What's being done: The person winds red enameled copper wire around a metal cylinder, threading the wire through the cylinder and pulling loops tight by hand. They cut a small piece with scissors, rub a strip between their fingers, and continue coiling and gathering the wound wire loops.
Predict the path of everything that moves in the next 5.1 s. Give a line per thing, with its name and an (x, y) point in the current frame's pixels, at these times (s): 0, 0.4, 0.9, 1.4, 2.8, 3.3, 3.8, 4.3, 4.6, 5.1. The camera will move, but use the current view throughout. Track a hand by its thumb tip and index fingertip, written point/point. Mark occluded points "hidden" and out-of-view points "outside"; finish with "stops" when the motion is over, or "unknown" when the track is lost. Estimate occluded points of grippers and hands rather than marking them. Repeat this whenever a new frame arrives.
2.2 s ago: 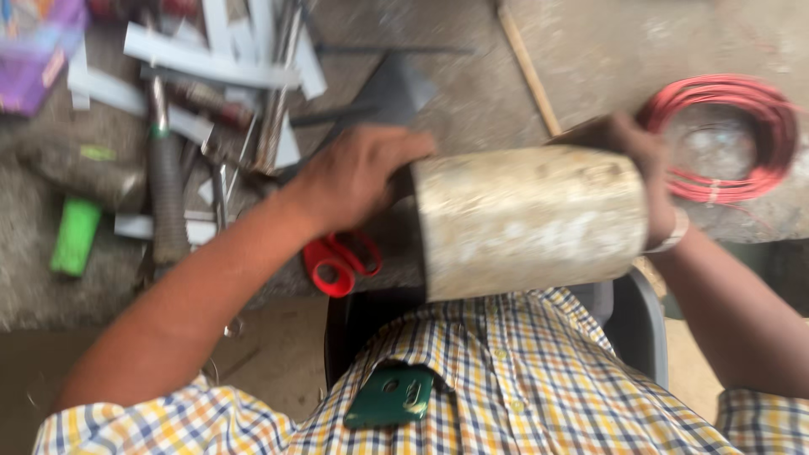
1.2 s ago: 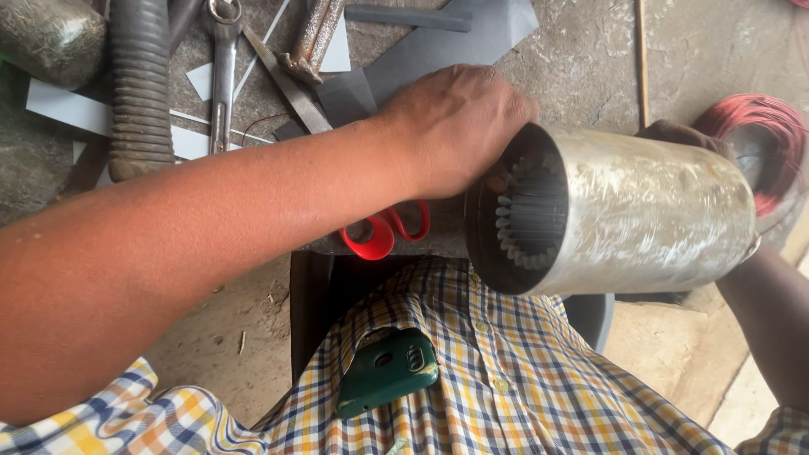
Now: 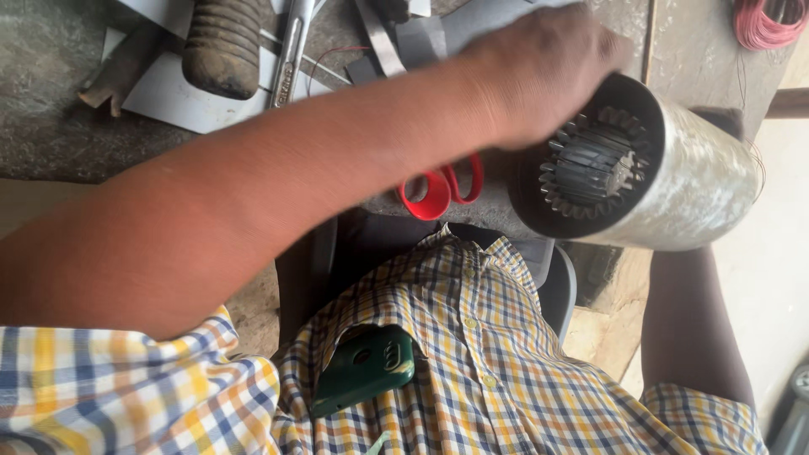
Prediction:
metal cylinder (motor stator): (638, 164) (638, 161) (567, 144) (559, 141) (502, 155) (492, 180) (510, 151) (600, 135) (566, 146) (563, 130)
thin wooden stick: (650, 40) (650, 40) (650, 40) (650, 40) (650, 40) (650, 40) (650, 40) (650, 40) (564, 57) (620, 121)
left hand: (591, 77)/(605, 59) (541, 73)/(559, 65) (458, 153)/(451, 114) (436, 151)/(435, 84) (376, 191)/(382, 106) (362, 215)/(336, 138) (401, 189)/(402, 125) (505, 197)/(488, 172) (506, 219)/(498, 189) (479, 201)/(456, 176)
right hand: (670, 99)/(672, 88) (697, 151)/(699, 133) (600, 232)/(614, 217) (599, 241)/(617, 218) (563, 188)/(565, 169) (567, 197)/(567, 169) (556, 189)/(563, 174) (625, 172)/(628, 160) (603, 138)/(599, 136) (601, 147)/(602, 133)

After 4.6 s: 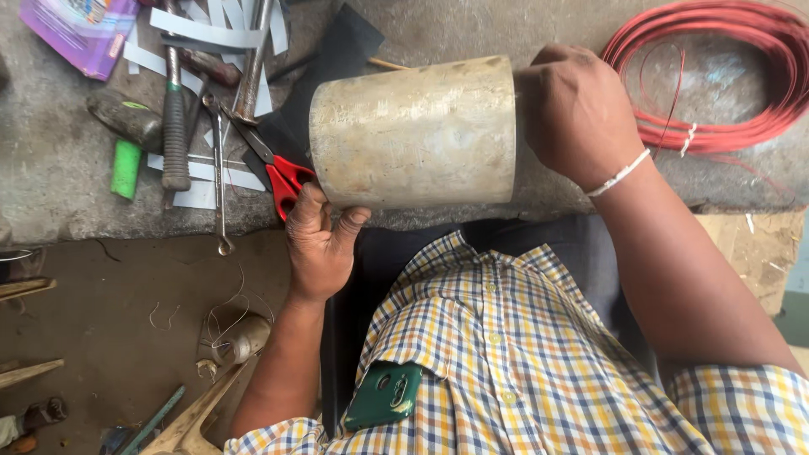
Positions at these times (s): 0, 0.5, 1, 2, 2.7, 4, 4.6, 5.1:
metal cylinder (motor stator): (412, 134) (401, 122) (406, 117) stops
small red copper wire coil: (710, 76) (710, 76) (710, 76) outside outside outside outside (710, 263)
thin wooden stick: (389, 64) (463, 90) (539, 118) stops
left hand: (363, 212)/(351, 190) (350, 203)/(328, 189) (588, 310)/(607, 308) (723, 74)/(718, 67) (771, 155)/(741, 160) (705, 114)/(720, 149) (723, 346)/(783, 302) (706, 225)/(704, 182)
right hand: (530, 97)/(524, 97) (518, 109)/(508, 96) (717, 174)/(719, 162) (739, 176)/(756, 157) (674, 177)/(660, 167) (732, 214)/(776, 205) (736, 228)/outside (618, 230)/(660, 178)

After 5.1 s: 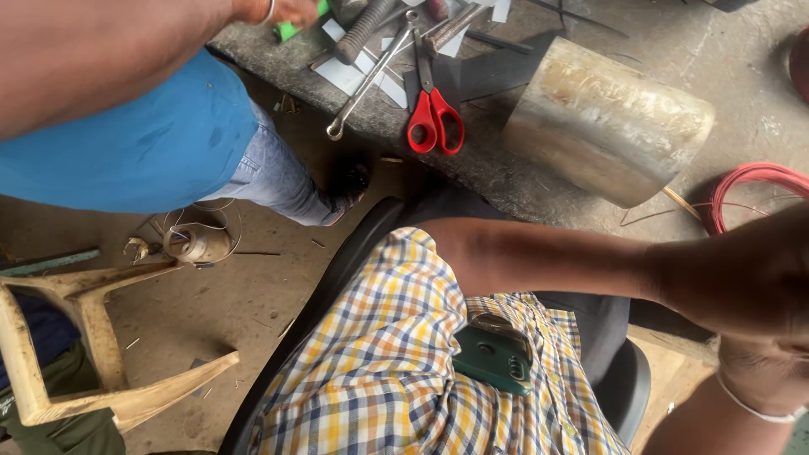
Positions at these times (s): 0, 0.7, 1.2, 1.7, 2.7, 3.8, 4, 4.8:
small red copper wire coil: outside outside outside outside (759, 245) outside outside (785, 290)
left hand: outside outside outside outside outside outside (807, 247)/outside (747, 144)/(727, 117)
right hand: (738, 311)/(783, 291) (749, 306)/(756, 308) outside outside (715, 277)/(791, 258) outside outside (757, 311)/(748, 301)

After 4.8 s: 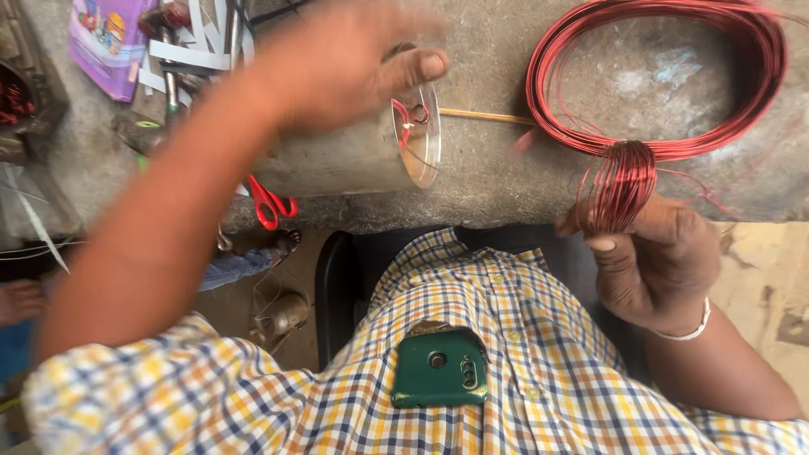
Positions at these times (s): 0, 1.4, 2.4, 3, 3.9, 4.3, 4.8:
metal cylinder (motor stator): (348, 149) (343, 176) (303, 140) (299, 135) (317, 128) (320, 124) (320, 122)
small red copper wire coil: (619, 183) (608, 164) (569, 195) (568, 187) (533, 202) stops
left hand: (452, 59)/(445, 17) (414, 77)/(408, 121) (430, 178)/(428, 173) (423, 176)/(426, 170) (366, 217)/(404, 167) (361, 210)/(405, 159) (370, 214)/(399, 178)
right hand: (592, 232)/(588, 217) (542, 227)/(583, 195) (547, 237)/(527, 212) (537, 238)/(519, 211) (527, 247)/(490, 224) (530, 251)/(492, 224) (526, 253)/(488, 226)

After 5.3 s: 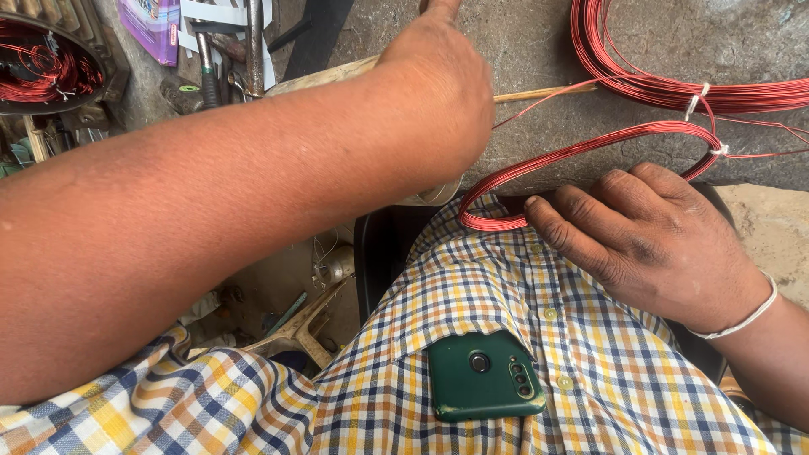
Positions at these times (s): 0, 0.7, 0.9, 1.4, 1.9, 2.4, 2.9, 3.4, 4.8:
metal cylinder (motor stator): (335, 76) (345, 92) (342, 87) (343, 84) (382, 193) (345, 85) (298, 108) stops
small red copper wire coil: (588, 173) (567, 179) (567, 178) (566, 184) (565, 184) (561, 182) (567, 171) (581, 110) (567, 119)
left hand: (389, 177)/(429, 144) (372, 168)/(415, 136) (380, 182)/(424, 135) (391, 186)/(427, 138) (406, 185)/(421, 140) (412, 189)/(429, 146) (445, 130)/(454, 114) (455, 131)/(454, 81) (464, 131)/(458, 114)
right hand: (579, 227)/(533, 200) (566, 238)/(514, 206) (567, 235)/(513, 203) (565, 244)/(511, 210) (567, 243)/(515, 209) (561, 246)/(503, 207) (565, 236)/(514, 199) (531, 189)/(501, 150) (492, 188)/(480, 172)

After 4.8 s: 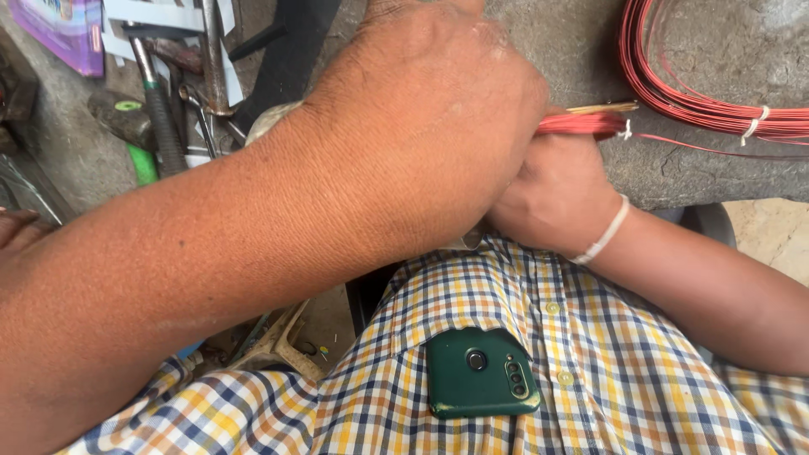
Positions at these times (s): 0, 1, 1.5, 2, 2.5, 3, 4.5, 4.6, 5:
metal cylinder (motor stator): (276, 124) (276, 124) (276, 124) (276, 124) (380, 164) (378, 168) (377, 162) (377, 161) (386, 164)
small red copper wire coil: (575, 126) (582, 144) (617, 118) (558, 121) (547, 119) (548, 125) (516, 130) (512, 126) (510, 146)
left hand: (479, 146)/(472, 128) (462, 188)/(472, 145) (529, 133)/(536, 99) (490, 36)/outside (310, 166)/(312, 141) (321, 141)/(322, 120) (311, 162)/(312, 153) (201, 217)/(205, 212) (214, 162)/(231, 161)
right hand: (490, 191)/(477, 176) (494, 203)/(476, 176) (480, 174)/(480, 151) (500, 196)/(479, 173) (502, 186)/(468, 150) (498, 203)/(478, 172) (483, 206)/(488, 170) (508, 209)/(483, 188) (526, 189)/(485, 163)

